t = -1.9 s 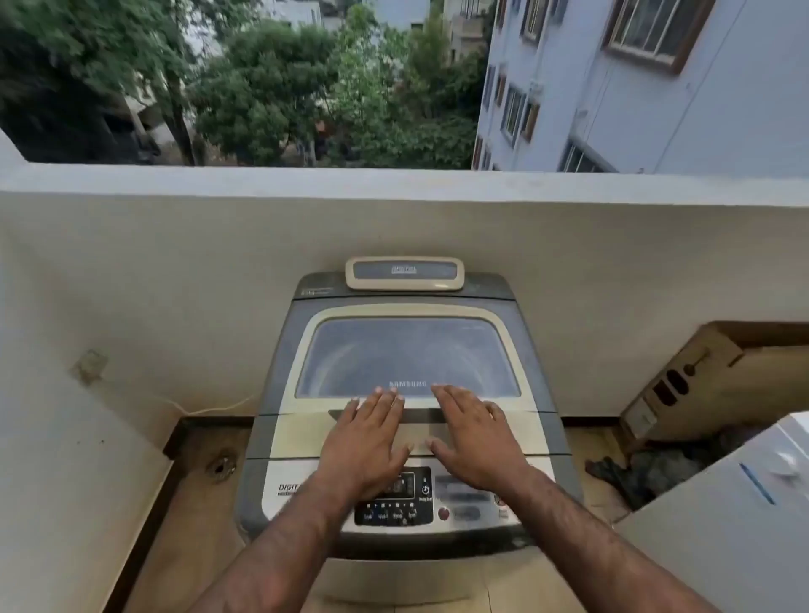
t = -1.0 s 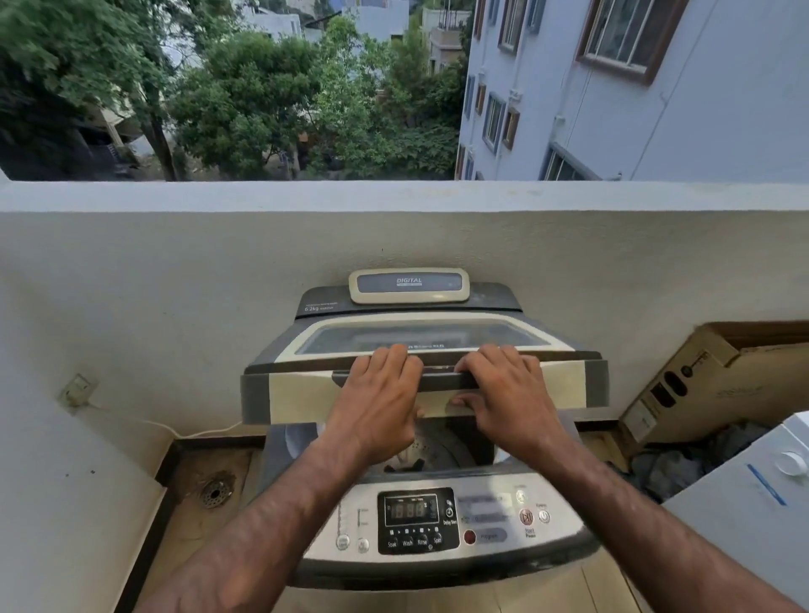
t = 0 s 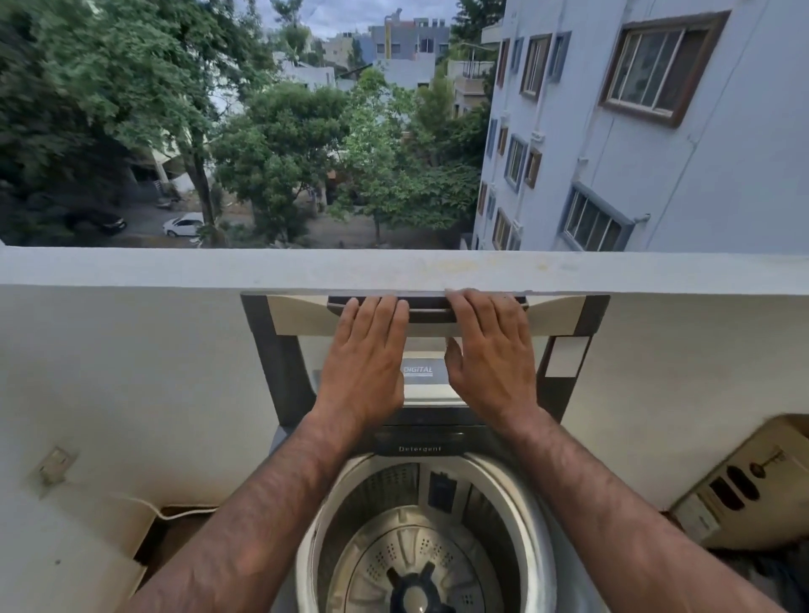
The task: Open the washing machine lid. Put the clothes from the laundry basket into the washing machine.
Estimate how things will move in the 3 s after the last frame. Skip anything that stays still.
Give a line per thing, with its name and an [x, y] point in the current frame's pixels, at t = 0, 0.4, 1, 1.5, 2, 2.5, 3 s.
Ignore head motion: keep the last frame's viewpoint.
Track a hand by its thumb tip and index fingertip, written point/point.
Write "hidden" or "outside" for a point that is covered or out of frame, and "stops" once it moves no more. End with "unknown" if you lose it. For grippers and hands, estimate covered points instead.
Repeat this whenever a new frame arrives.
washing machine lid with window: [422, 356] [417, 363] [418, 369] [428, 383] [572, 452] stops
left hand: [388, 371]/[398, 306] [384, 383]/[392, 309] [390, 382]/[398, 304] [411, 403]/[422, 317] outside outside outside
right hand: [457, 341]/[459, 294] [457, 371]/[454, 303] [470, 371]/[461, 294] [488, 403]/[485, 316] outside outside outside

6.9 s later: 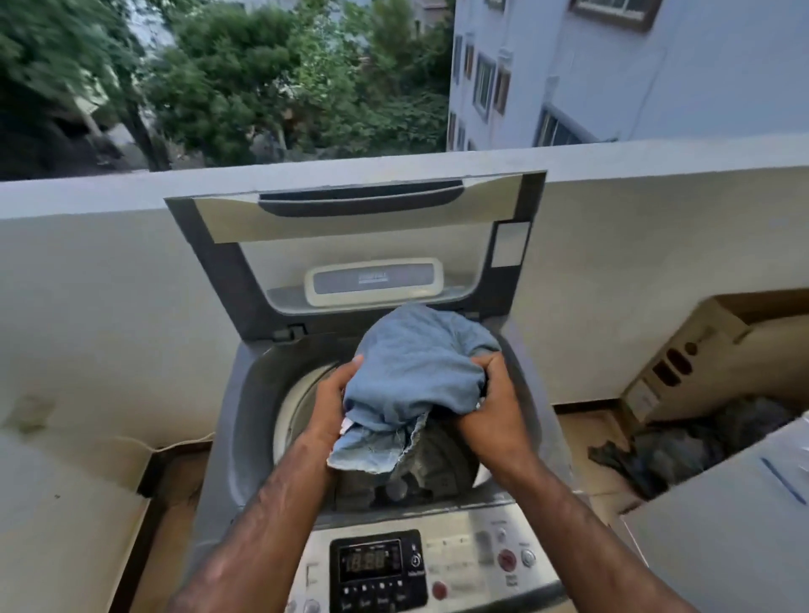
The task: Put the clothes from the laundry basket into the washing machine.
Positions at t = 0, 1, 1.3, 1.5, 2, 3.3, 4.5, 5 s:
light blue denim garment: [412, 377] [401, 462] [412, 485] stops
left hand: [362, 364]/[378, 367] [376, 426]/[374, 421] [430, 409]/[437, 412] [538, 417]/[546, 422] outside outside outside unknown
right hand: [435, 397]/[461, 372] [414, 435]/[414, 413] [449, 438]/[439, 427] [561, 460]/[541, 444] outside outside outside outside

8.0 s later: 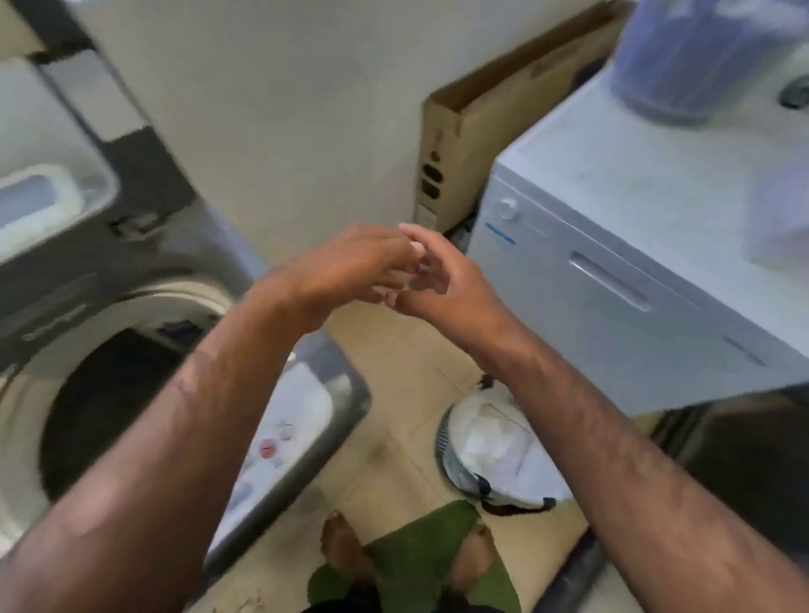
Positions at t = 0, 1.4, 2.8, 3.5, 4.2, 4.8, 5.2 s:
white cloth: [493, 440] [486, 442] [520, 446] [522, 394] [117, 351] [58, 426] [104, 411]
left hand: [426, 251]/[431, 264] [491, 438]/[477, 422] [538, 430]/[528, 424] [545, 359]/[528, 342] [55, 279]/[75, 270] outside/[15, 381] [59, 389]/[72, 395]
right hand: [392, 299]/[400, 232] [485, 448]/[498, 433] [534, 437]/[532, 438] [542, 364]/[522, 365] [136, 282]/[134, 292] [66, 386]/[71, 381] [84, 374]/[109, 374]

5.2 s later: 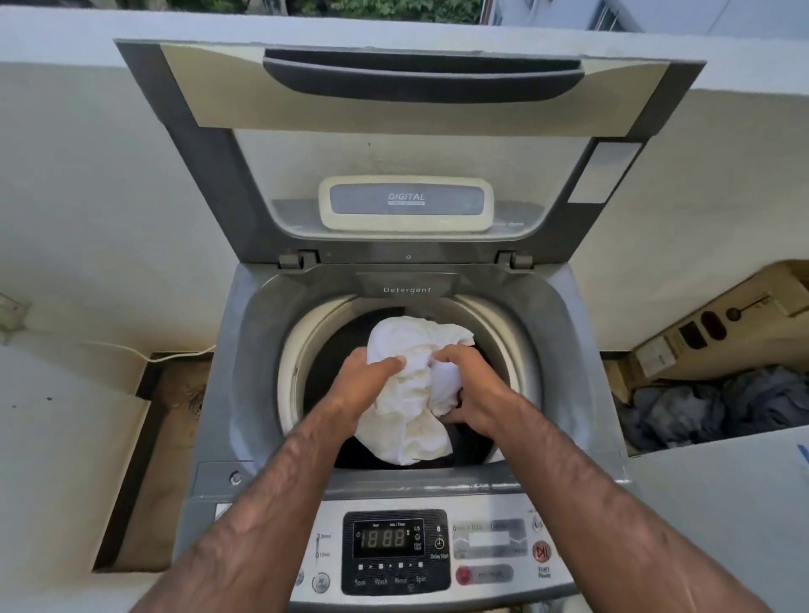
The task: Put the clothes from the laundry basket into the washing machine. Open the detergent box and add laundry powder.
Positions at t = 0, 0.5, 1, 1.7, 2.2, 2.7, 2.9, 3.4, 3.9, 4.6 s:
white cloth: [408, 387] [411, 423] stops
grey detergent drawer: [407, 286] [407, 286] [407, 286] [408, 284] [408, 289] [408, 293] [407, 295] [406, 301] [406, 300] [416, 307]
left hand: [408, 357]/[396, 358] [403, 347]/[400, 353] [412, 329]/[402, 336] [396, 266]/[397, 276] [391, 262]/[388, 283] [394, 270]/[388, 292] [392, 274]/[387, 296] [395, 292]/[393, 308] [395, 303]/[396, 324] [527, 300]/[515, 325]
right hand: [432, 361]/[427, 361] [432, 357]/[434, 354] [446, 327]/[442, 330] [453, 258]/[426, 273] [442, 269]/[422, 284] [444, 278]/[423, 291] [443, 283]/[425, 297] [446, 295]/[425, 311] [442, 307]/[427, 318] [589, 318]/[571, 324]

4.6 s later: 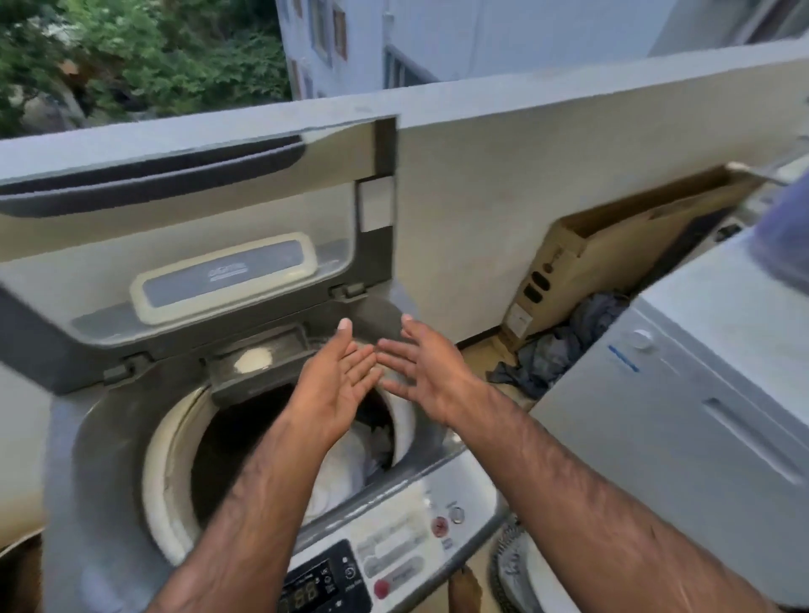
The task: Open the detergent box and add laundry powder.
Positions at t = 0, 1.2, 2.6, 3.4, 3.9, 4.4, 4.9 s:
orange and white laundry powder packet: hidden outside outside outside outside outside [568, 371]
left hand: [350, 323]/[360, 346] outside outside outside outside [732, 252]/[733, 260] [513, 337]/[584, 351]
right hand: [402, 319]/[393, 329] outside outside outside outside outside [583, 442]/[582, 408]

